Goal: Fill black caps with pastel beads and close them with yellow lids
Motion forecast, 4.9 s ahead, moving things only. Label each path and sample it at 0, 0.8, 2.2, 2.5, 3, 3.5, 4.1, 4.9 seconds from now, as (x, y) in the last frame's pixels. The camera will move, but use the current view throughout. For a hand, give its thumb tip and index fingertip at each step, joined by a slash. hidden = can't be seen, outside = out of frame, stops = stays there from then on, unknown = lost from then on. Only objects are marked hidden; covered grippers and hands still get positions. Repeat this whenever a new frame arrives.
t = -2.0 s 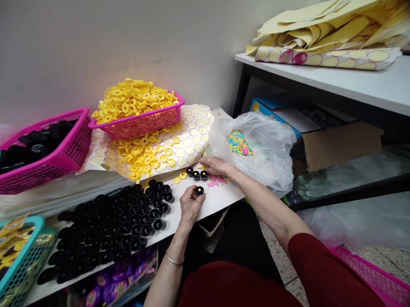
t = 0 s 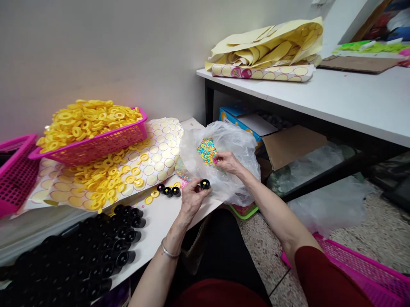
black cap: (204, 184) (210, 174) (175, 216) (175, 216) (172, 220) (172, 220) (172, 220) (176, 220)
yellow ring lid: (177, 185) (177, 185) (177, 185) (179, 184) (178, 212) (179, 245) (174, 217) (176, 217)
small pink scoop: (215, 160) (218, 162) (206, 166) (206, 166) (206, 166) (206, 166) hidden hidden
left hand: (210, 188)/(206, 182) (215, 178)/(213, 174) (179, 219)/(177, 212) (178, 220)/(177, 213) (171, 230)/(163, 214) (179, 243)/(182, 245) (164, 218)/(164, 218) (173, 212)/(171, 215)
right hand: (215, 163)/(213, 163) (216, 165)/(215, 163) (182, 185)/(177, 188) (180, 185)/(179, 186) (177, 219)/(179, 211) (177, 252)/(170, 249) (171, 220)/(174, 217) (171, 208)/(175, 215)

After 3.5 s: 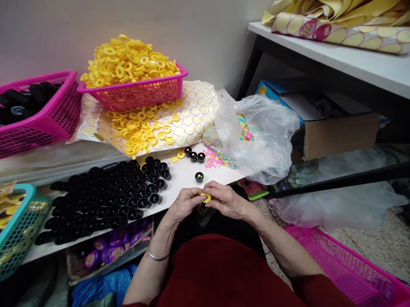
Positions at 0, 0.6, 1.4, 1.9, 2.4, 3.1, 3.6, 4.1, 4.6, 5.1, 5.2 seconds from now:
black cap: (199, 177) (199, 177) (202, 179) (199, 180) (212, 193) hidden hidden hidden hidden hidden hidden
yellow ring lid: (206, 198) (199, 176) (201, 177) (199, 177) (212, 191) (222, 203) (218, 202) (208, 201) hidden hidden hidden
left hand: (207, 196)/(207, 199) (193, 174)/(190, 176) (201, 172)/(196, 174) (200, 173)/(193, 172) (217, 199)/(212, 185) (227, 209)/(227, 203) (222, 207)/(223, 203) (191, 176)/(194, 170) (198, 166)/(197, 165) (207, 155)/(202, 160) (207, 155)/(202, 160)
right hand: (206, 202)/(200, 198) (196, 179)/(199, 177) (198, 168)/(199, 176) (198, 168)/(200, 175) (213, 172)/(213, 184) (220, 206)/(212, 196) (216, 208)/(208, 194) (205, 205)/(205, 200) (239, 157)/(234, 161) (243, 134)/(240, 132) (243, 135)/(240, 135)

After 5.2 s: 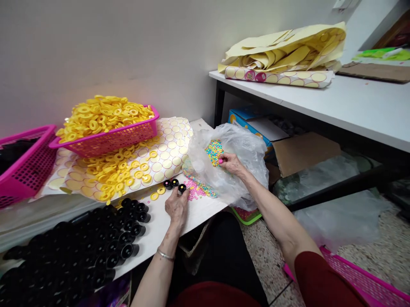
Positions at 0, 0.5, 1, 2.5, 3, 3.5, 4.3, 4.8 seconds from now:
black cap: (182, 188) (182, 191) (181, 191) (180, 210) (180, 210) (180, 212) stops
yellow ring lid: (161, 190) (161, 190) (161, 190) (161, 190) (161, 190) (161, 190) (161, 195) (161, 199)
small pink scoop: (220, 160) (221, 162) (217, 158) (217, 170) (215, 174) (217, 175) hidden hidden
left hand: (187, 188)/(184, 194) (187, 190)/(183, 194) (187, 191)/(183, 190) (182, 214)/(182, 208) (183, 214)/(183, 209) (182, 215)/(183, 210) (181, 218)/(182, 207) (181, 218)/(182, 207)
right hand: (220, 162)/(218, 162) (220, 165)/(221, 166) (216, 163)/(216, 162) (216, 171)/(214, 171) (213, 175)/(212, 173) (216, 176)/(212, 172) (165, 195)/(161, 195) (163, 199)/(161, 199)

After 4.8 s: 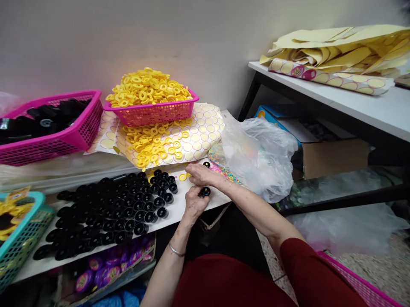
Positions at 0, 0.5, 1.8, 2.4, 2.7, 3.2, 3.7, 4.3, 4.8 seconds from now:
black cap: (206, 192) (205, 191) hidden (208, 192) (208, 193) (208, 191) (215, 198) hidden hidden
yellow ring lid: (188, 175) (209, 188) (208, 189) (208, 190) (208, 191) (207, 190) (214, 196) (251, 239) (244, 242)
left hand: (205, 195)/(207, 186) (198, 192)/(198, 187) (205, 186)/(206, 187) (206, 187)/(207, 188) (205, 186)/(207, 188) (206, 185)/(206, 183) (221, 200)/(215, 192) (255, 241)/(255, 239) (253, 251)/(251, 242)
right hand: (191, 176)/(188, 175) (211, 192)/(207, 188) (205, 193)/(205, 190) (207, 192)/(204, 189) (205, 193)/(204, 189) (220, 185)/(220, 178) (226, 191)/(223, 192) (251, 250)/(240, 226) (243, 255)/(234, 236)

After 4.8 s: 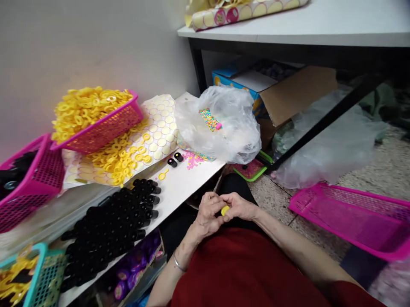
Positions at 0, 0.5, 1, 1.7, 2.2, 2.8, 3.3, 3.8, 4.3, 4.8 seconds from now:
black cap: (172, 162) (172, 162) (177, 171) (201, 163) (211, 147) (207, 153) (208, 148) (204, 150) stops
yellow ring lid: (225, 210) (201, 200) hidden hidden hidden hidden hidden hidden hidden hidden
small pink scoop: (218, 126) (218, 126) (218, 126) (210, 127) (217, 123) (212, 129) (216, 128) (213, 128) (212, 146) (211, 145)
left hand: (232, 214)/(231, 207) (173, 173)/(170, 169) (182, 172)/(180, 169) (207, 165)/(202, 159) (219, 149)/(214, 143) (213, 156)/(210, 150) (214, 151)/(211, 144) (211, 152)/(208, 147) stops
right hand: (224, 221)/(216, 209) (200, 208)/(200, 198) (203, 161)/(202, 168) (210, 130)/(211, 132) (216, 124)/(214, 124) (212, 130)/(211, 131) (216, 130)/(215, 132) (213, 132)/(210, 131) (212, 145)/(211, 150) (211, 146)/(209, 149)

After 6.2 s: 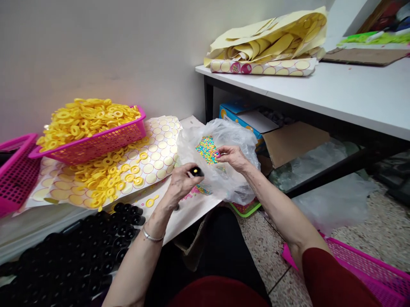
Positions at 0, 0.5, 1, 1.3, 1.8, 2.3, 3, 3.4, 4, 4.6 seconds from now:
black cap: (195, 171) (215, 163) (211, 166) (175, 186) (170, 222) (170, 219) (165, 224) stops
yellow ring lid: (150, 203) (150, 203) (150, 203) (150, 203) (150, 203) (148, 205) (172, 242) (173, 242) (166, 221) (166, 223)
small pink scoop: (219, 154) (222, 158) (219, 157) (218, 162) stops
left hand: (201, 177)/(201, 172) (217, 168)/(219, 163) (215, 171)/(216, 164) (180, 190)/(180, 182) (173, 225)/(170, 214) (172, 224)/(169, 214) (171, 241)/(171, 236) (169, 237)/(167, 235) (159, 220)/(163, 219) (164, 216)/(166, 218)
right hand: (216, 159)/(216, 155) (224, 158)/(218, 162) (218, 158)/(214, 158) (217, 160)/(217, 158) (172, 192)/(173, 196) (147, 201)/(149, 204) (177, 252)/(172, 241) (168, 245)/(169, 244) (167, 225)/(169, 221) (167, 214)/(170, 225)

